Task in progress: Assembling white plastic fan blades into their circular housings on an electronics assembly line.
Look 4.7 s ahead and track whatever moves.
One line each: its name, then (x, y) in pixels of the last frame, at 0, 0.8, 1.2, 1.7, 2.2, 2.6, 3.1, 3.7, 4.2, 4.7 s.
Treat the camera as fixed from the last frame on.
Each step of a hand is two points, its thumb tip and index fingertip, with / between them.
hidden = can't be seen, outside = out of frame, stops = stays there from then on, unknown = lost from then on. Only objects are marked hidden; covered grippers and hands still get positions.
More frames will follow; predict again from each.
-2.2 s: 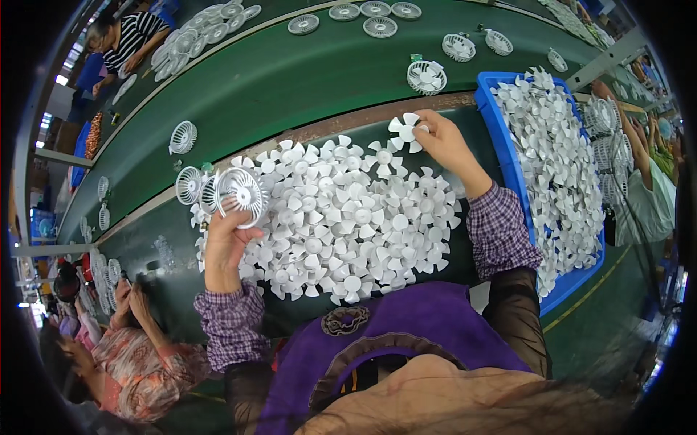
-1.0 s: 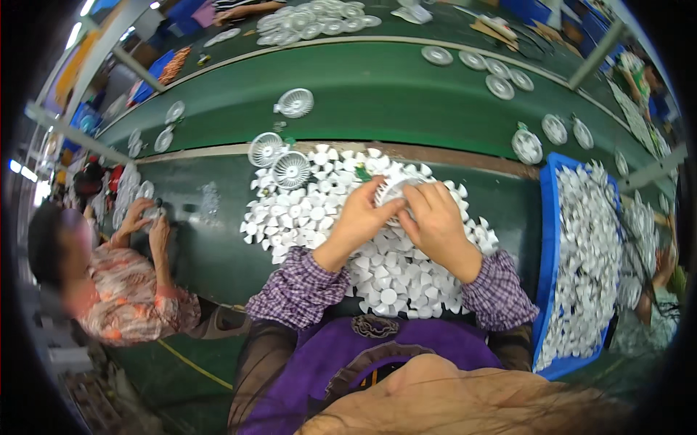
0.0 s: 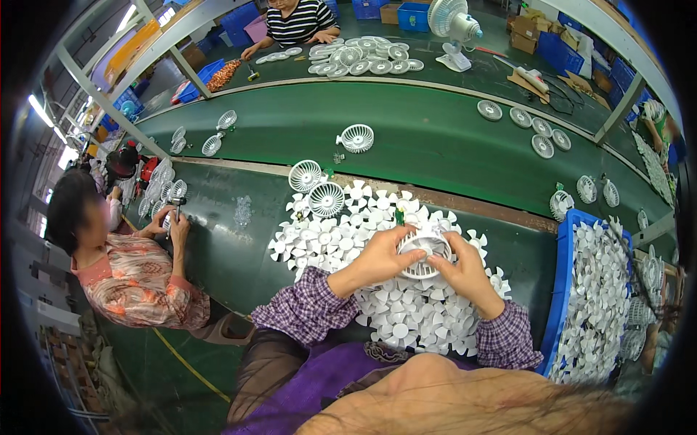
white round fan housing: (424, 256) (577, 199) stops
white round fan housing: (356, 138) (382, 147) (362, 154) (407, 234) (429, 244) (422, 234) (444, 236) (438, 255) (489, 198) (568, 205)
white plastic fan blade: (424, 253) (577, 199) stops
white plastic fan blade: hidden hidden (492, 283) (490, 285) (503, 256) (502, 256) (430, 241) (438, 264) (490, 199) (551, 196)
left hand: (421, 254)/(420, 235) (372, 151)/(366, 157) (341, 164)/(346, 161) (368, 226)/(381, 218) (395, 233)/(401, 230) (389, 232)/(395, 224) (428, 249)/(432, 238) (434, 266)/(438, 246) (401, 243)/(404, 237) (291, 175)/(286, 180)
right hand: (432, 260)/(437, 243) (512, 237)/(518, 245) (506, 237)/(511, 238) (495, 297)/(499, 287) (506, 267)/(510, 260) (510, 263)/(509, 249) (439, 260)/(446, 239) (442, 268)/(448, 246) (494, 207)/(501, 195) (472, 247)/(482, 234)

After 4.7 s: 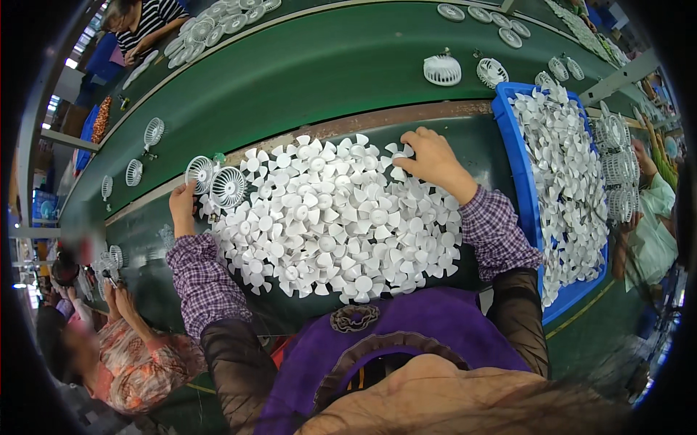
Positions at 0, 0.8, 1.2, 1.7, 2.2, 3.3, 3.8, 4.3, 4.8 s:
white round fan housing: (199, 174) (167, 197) (230, 190) (261, 197) (303, 186) (332, 211) (350, 179) (465, 73) (465, 73)
white round fan housing: (228, 186) (228, 186) (228, 186) (228, 186) (228, 186) (228, 186) (228, 186) (223, 185) (187, 185)
white plastic fan blade: (400, 154) (432, 143) (436, 155) (434, 153) (446, 147) (330, 210) (349, 178) (465, 73) (465, 73)
white plastic fan blade: hidden hidden hidden hidden hidden hidden hidden (420, 160) (437, 145)
left hand: (192, 180)/(191, 186) (157, 203)/(164, 190) (217, 189)/(227, 179) (247, 198)/(253, 184) (281, 176)/(281, 164) (356, 199)/(349, 179) (329, 204)/(318, 173) (218, 180)/(209, 174) (185, 188)/(190, 183)
right hand: (399, 162)/(405, 143) (436, 153)/(449, 151) (445, 160)/(446, 157) (427, 160)/(431, 148) (419, 153)/(423, 137) (372, 198)/(370, 167) (375, 171)/(373, 152) (427, 174)/(424, 153) (454, 149)/(448, 139)

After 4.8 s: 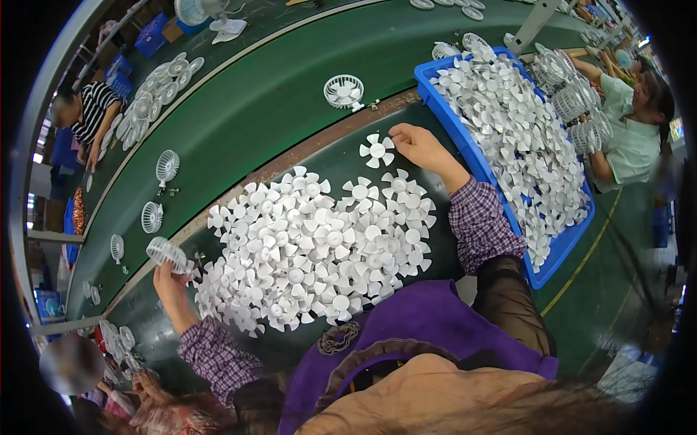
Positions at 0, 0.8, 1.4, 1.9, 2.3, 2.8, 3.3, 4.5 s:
white round fan housing: (168, 256) (239, 242) (290, 214) (311, 230) (402, 60) stops
white round fan housing: (153, 216) (153, 216) (153, 216) (153, 216) (153, 216) (155, 183) (206, 156) (261, 278)
white round fan housing: (167, 165) (167, 165) (167, 165) (167, 165) (167, 165) (167, 165) (218, 160) (207, 256)
white plastic fan blade: (377, 150) (358, 152) (291, 212) (311, 232) (402, 60) stops
white plastic fan blade: hidden hidden hidden hidden hidden (399, 185) (399, 185) (396, 157)
left hand: (167, 259)/(170, 254) (232, 247)/(229, 226) (302, 222)/(290, 199) (312, 238)/(298, 218) (198, 207)/(187, 201) (174, 169)/(181, 174) (189, 167)/(189, 170) (238, 277)/(237, 257)
right hand: (394, 148)/(387, 141) (367, 165)/(370, 151) (309, 223)/(296, 205) (319, 233)/(311, 211) (370, 124)/(378, 128) (393, 149)/(401, 150) (389, 149)/(397, 145) (398, 151)/(388, 149)

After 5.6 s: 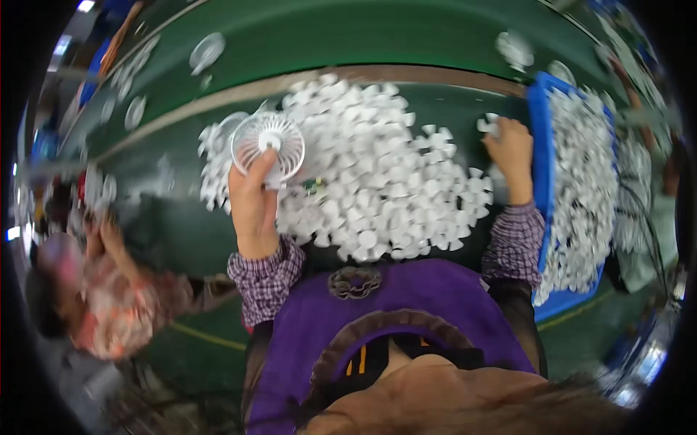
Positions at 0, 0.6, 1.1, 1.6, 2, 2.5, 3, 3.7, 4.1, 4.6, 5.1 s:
white round fan housing: (268, 147) (280, 228) (318, 216) (423, 70) (541, 58) stops
white round fan housing: (207, 52) (207, 52) (207, 52) (207, 52) (233, 50) (254, 46) (195, 93) (327, 147) (351, 140) (367, 168) (391, 62)
white plastic fan blade: (489, 126) (288, 222) (317, 223) (422, 69) (538, 48) stops
white plastic fan blade: hidden hidden hidden hidden (422, 140) (422, 140) (422, 140) (423, 125) (350, 138) (349, 161) (387, 64)
left hand: (268, 157)/(264, 134) (321, 205)/(314, 162) (344, 185)/(337, 159) (263, 94)/(260, 80) (259, 51)/(256, 59) (257, 48)/(260, 62) (189, 110)/(195, 103) (320, 167)/(321, 133) (355, 160)/(347, 133) (343, 169)/(336, 145) (315, 175)/(318, 164)
right hand: (493, 133)/(499, 128) (329, 193)/(323, 169) (354, 188)/(350, 158) (436, 74)/(437, 67) (459, 107)/(465, 115) (457, 114)/(464, 117) (454, 109)/(461, 112) (428, 139)/(430, 118) (364, 167)/(360, 140) (357, 173)/(357, 141) (399, 79)/(402, 68)

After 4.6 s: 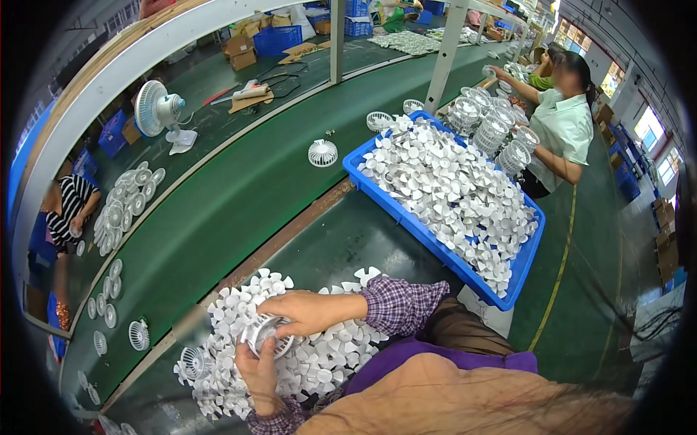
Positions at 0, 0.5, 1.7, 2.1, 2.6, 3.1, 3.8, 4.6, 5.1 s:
white round fan housing: (195, 362) (195, 362) (177, 364) (181, 371) (213, 363) (232, 340) (249, 342) (249, 231) (249, 231)
white round fan housing: (267, 335) (237, 255) (243, 208) stops
white round fan housing: (139, 334) (139, 334) (139, 334) (139, 334) (139, 334) (139, 334) (139, 334) (139, 334) (169, 299)
white plastic fan blade: (268, 333) (246, 251) (243, 208) stops
white plastic fan blade: hidden hidden (335, 270) (323, 271) (332, 266) (237, 338) (250, 342) (249, 231) (249, 231)
left hand: (271, 339)/(257, 326) (259, 354)/(257, 345) (186, 373)/(186, 380) (195, 381)/(192, 372) (214, 358)/(217, 348) (245, 350)/(228, 329) (261, 338)/(247, 329) (172, 305)/(174, 308) (179, 292)/(183, 294)
right hand: (278, 338)/(264, 317) (266, 251)/(264, 241) (343, 311)/(337, 282) (331, 275)/(320, 266) (337, 268)/(331, 255) (258, 334)/(238, 322) (265, 332)/(246, 311) (315, 219)/(323, 218) (331, 229)/(336, 227)

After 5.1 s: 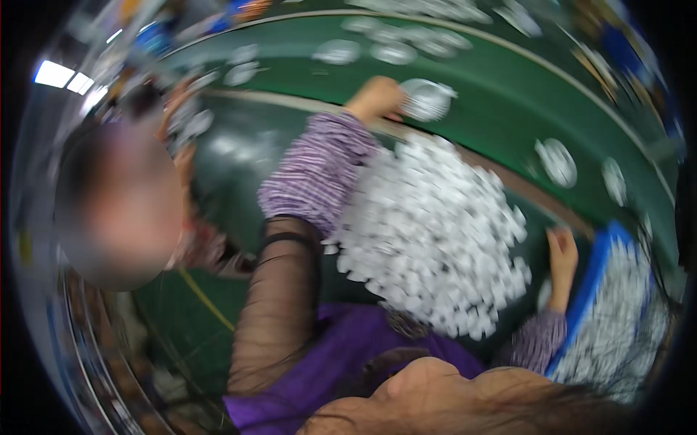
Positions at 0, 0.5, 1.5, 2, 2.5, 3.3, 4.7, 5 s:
white round fan housing: (424, 100) (275, 193) (280, 198) (288, 223) (344, 232) (310, 230) (366, 199) (402, 212)
white plastic fan blade: hidden hidden (536, 225) (535, 220) (544, 284) (554, 258) (542, 259) (425, 205)
left hand: (405, 97)/(403, 101) (334, 170)/(345, 152) (342, 185)/(343, 169) (339, 185)/(338, 171) (349, 181)/(349, 163) (369, 195)/(364, 171) (379, 194)/(382, 176) (409, 212)/(419, 176)
right hand: (550, 233)/(552, 236) (520, 237)/(519, 207) (544, 231)/(548, 210) (537, 229)/(543, 217) (540, 290)/(548, 279) (556, 262)/(557, 254) (537, 265)/(547, 253) (431, 222)/(436, 199)

